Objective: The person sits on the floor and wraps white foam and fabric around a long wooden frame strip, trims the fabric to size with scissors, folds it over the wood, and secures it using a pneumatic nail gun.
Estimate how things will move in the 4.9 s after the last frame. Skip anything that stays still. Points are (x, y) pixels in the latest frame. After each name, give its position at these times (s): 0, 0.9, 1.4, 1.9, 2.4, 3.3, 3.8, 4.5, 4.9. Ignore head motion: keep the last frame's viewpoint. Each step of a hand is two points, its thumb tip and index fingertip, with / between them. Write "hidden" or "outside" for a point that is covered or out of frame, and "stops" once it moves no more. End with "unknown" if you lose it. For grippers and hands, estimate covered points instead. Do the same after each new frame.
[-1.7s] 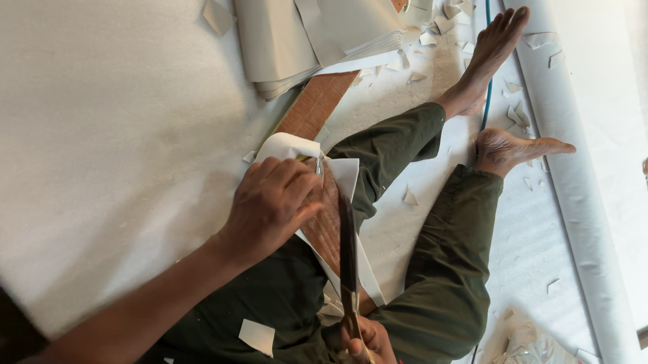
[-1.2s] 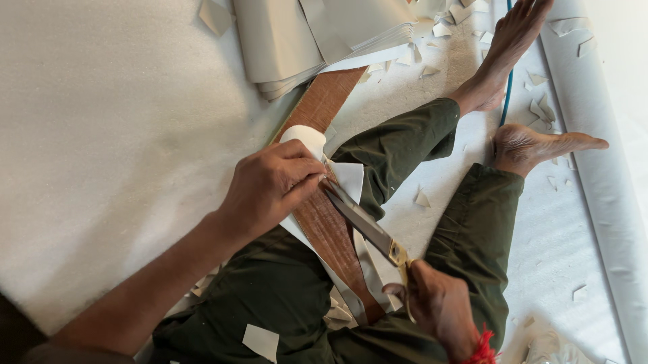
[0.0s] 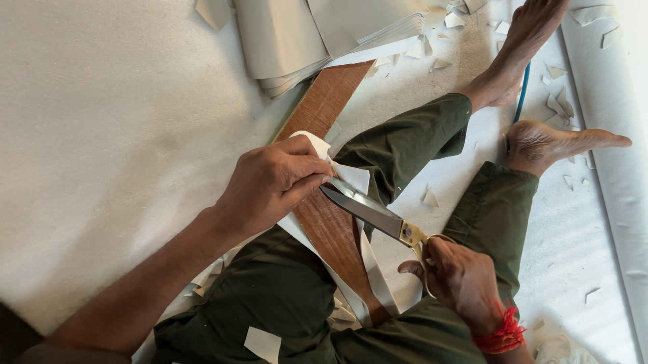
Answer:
wooden frame strip wrapped in white fabric: (336, 241) (331, 246) (327, 242) (298, 225) (340, 252) (302, 243) (293, 264) (252, 294) (276, 304)
large scissors with brass handles: (395, 227) (450, 222) (534, 250) (511, 311) (520, 278) hidden hidden (521, 290) (521, 290)
left hand: (327, 179)/(332, 172) (262, 194)/(256, 173) (265, 218)/(260, 189) (250, 182)/(250, 167) (269, 131)/(279, 120) (237, 190)/(248, 164) outside/(142, 334) (338, 256)/(370, 218) (335, 280)/(377, 246)
right hand: (401, 268)/(436, 263) (433, 243)/(429, 260) (493, 273)/(475, 280) (478, 309)/(480, 326) (488, 319)/(498, 321) (353, 286)/(328, 285) (332, 250)/(310, 245) (357, 282)/(347, 276) (391, 262)/(373, 250)

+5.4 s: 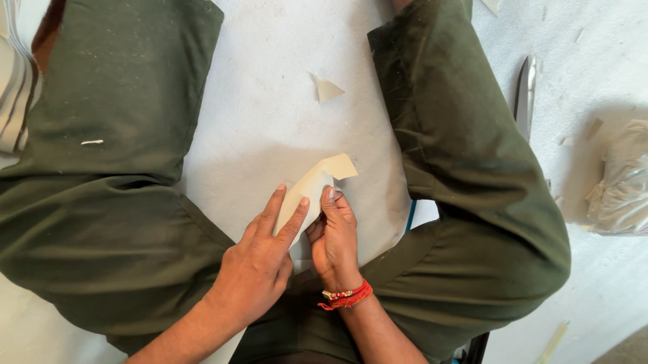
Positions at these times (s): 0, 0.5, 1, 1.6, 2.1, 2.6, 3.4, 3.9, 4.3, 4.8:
wooden frame strip wrapped in white fabric: (253, 288) (263, 290) (253, 302) (269, 284) (265, 295) (261, 298) (261, 295) (264, 294) (264, 295) (261, 298)
left hand: (280, 258)/(306, 201) (288, 249)/(314, 197) (306, 240)/(313, 176) (336, 158)/(339, 131) (331, 195)/(339, 157) (336, 207)/(348, 172) (308, 231)/(304, 181) (356, 164)/(340, 103) (322, 215)/(318, 161) (333, 194)/(331, 144)
right hand: (331, 188)/(319, 189) (340, 175)/(324, 169) (348, 163)/(331, 165) (350, 167)/(335, 156) (348, 170)/(331, 161) (350, 185)/(328, 178) (337, 187)/(313, 189) (341, 188)/(317, 199) (337, 189)/(313, 194) (339, 186)/(315, 188)

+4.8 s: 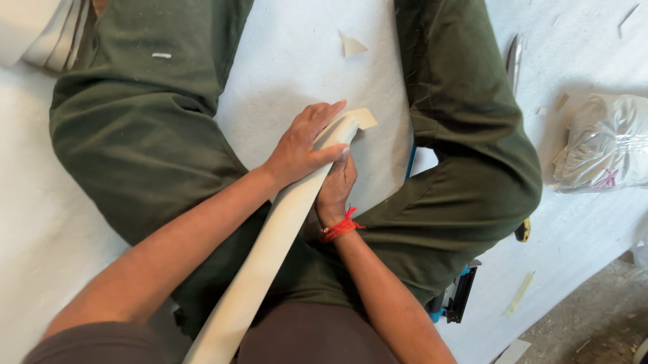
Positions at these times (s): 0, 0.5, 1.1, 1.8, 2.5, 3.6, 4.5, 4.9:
wooden frame strip wrapped in white fabric: (271, 246) (261, 252) (247, 253) (311, 299) (313, 302) (309, 301) (291, 299) (274, 302)
blue pneumatic nail gun: (456, 293) (456, 293) (456, 293) (441, 282) (438, 314) (417, 314) (435, 269) (435, 269)
left hand: (345, 150)/(345, 104) (322, 173)/(318, 127) (300, 160)/(292, 122) (389, 251)/(414, 202) (389, 262)/(424, 212) (382, 263)/(419, 210) (340, 267)/(372, 214) (343, 268)/(360, 212)
right hand: (348, 145)/(324, 148) (344, 142)/(320, 149) (317, 126)/(310, 146) (405, 295)/(443, 288) (417, 346)/(417, 330) (397, 337)/(403, 326) (394, 277)/(386, 262) (374, 240)/(368, 243)

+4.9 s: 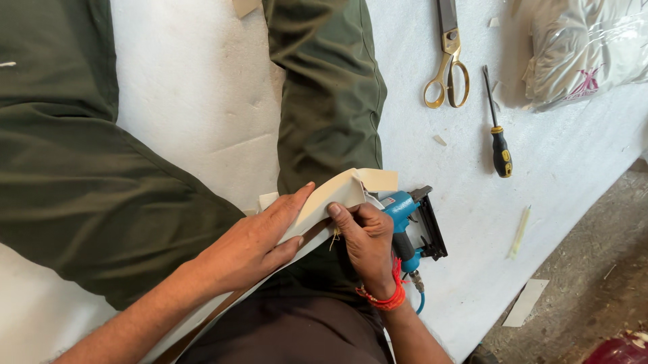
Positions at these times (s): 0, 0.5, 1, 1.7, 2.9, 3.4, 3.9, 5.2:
wooden frame strip wrapped in white fabric: (233, 291) (233, 285) (259, 267) (235, 287) (258, 271) (264, 270) (261, 275) (268, 269)
blue pneumatic nail gun: (410, 224) (410, 224) (410, 224) (410, 224) (410, 224) (412, 219) (458, 260) (428, 216)
left hand: (299, 243)/(307, 182) (317, 224)/(335, 176) (328, 198)/(346, 156) (303, 235)/(301, 194) (327, 204)/(341, 159) (333, 206)/(350, 153) (338, 208)/(353, 152) (337, 213)/(350, 155)
right hand: (334, 207)/(331, 212) (336, 208)/(332, 213) (329, 206)/(328, 214) (332, 209)/(328, 210) (348, 209)/(343, 218) (391, 240)/(428, 219) (415, 279)/(420, 282) (415, 232)/(444, 215)

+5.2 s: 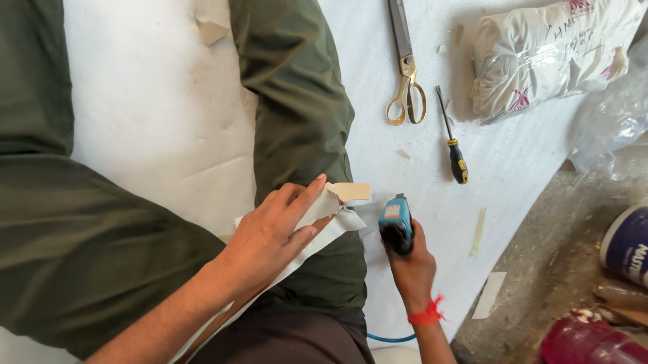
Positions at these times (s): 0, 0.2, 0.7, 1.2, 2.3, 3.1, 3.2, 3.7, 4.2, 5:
wooden frame strip wrapped in white fabric: (248, 295) (245, 294) (243, 296) (247, 291) (244, 281) (251, 281) (251, 282) (257, 280) (268, 257) (263, 264)
blue pneumatic nail gun: (397, 224) (381, 237) (392, 229) (392, 229) (392, 229) (392, 229) (392, 229) (392, 229) (392, 229) (401, 227)
left hand: (313, 231)/(322, 175) (308, 232)/(318, 176) (301, 235)/(313, 178) (303, 226)/(309, 206) (309, 206)/(305, 199) (305, 217)/(305, 190) (302, 221)/(306, 191) (297, 233)/(320, 187) (286, 240)/(323, 198) (306, 234)/(339, 190)
right hand: (386, 240)/(411, 222) (380, 248)/(402, 221) (315, 214)/(319, 216) (310, 219)/(311, 224) (303, 214)/(312, 197) (319, 206)/(317, 209) (321, 205)/(318, 204) (322, 200)/(319, 202) (325, 200)/(319, 194) (396, 254)/(419, 222)

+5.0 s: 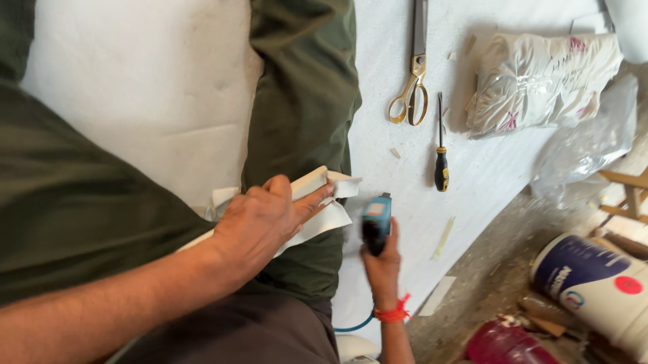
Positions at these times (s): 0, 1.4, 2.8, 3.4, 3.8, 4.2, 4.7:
wooden frame strip wrapped in white fabric: (238, 243) (218, 253) (172, 202) (149, 177) (178, 162) (186, 168) (176, 165)
blue pneumatic nail gun: (377, 222) (377, 234) (390, 205) (364, 220) stops
left hand: (287, 218)/(330, 178) (305, 221)/(333, 193) (175, 207)/(174, 141) (153, 183)/(106, 88) (181, 169)/(154, 87) (199, 175)/(188, 90) outside
right hand: (366, 248)/(393, 221) (361, 260)/(362, 248) (375, 214)/(394, 202) (230, 116)/(208, 113) (212, 40)/(213, 72) (222, 10)/(203, 54) (223, 21)/(196, 52)

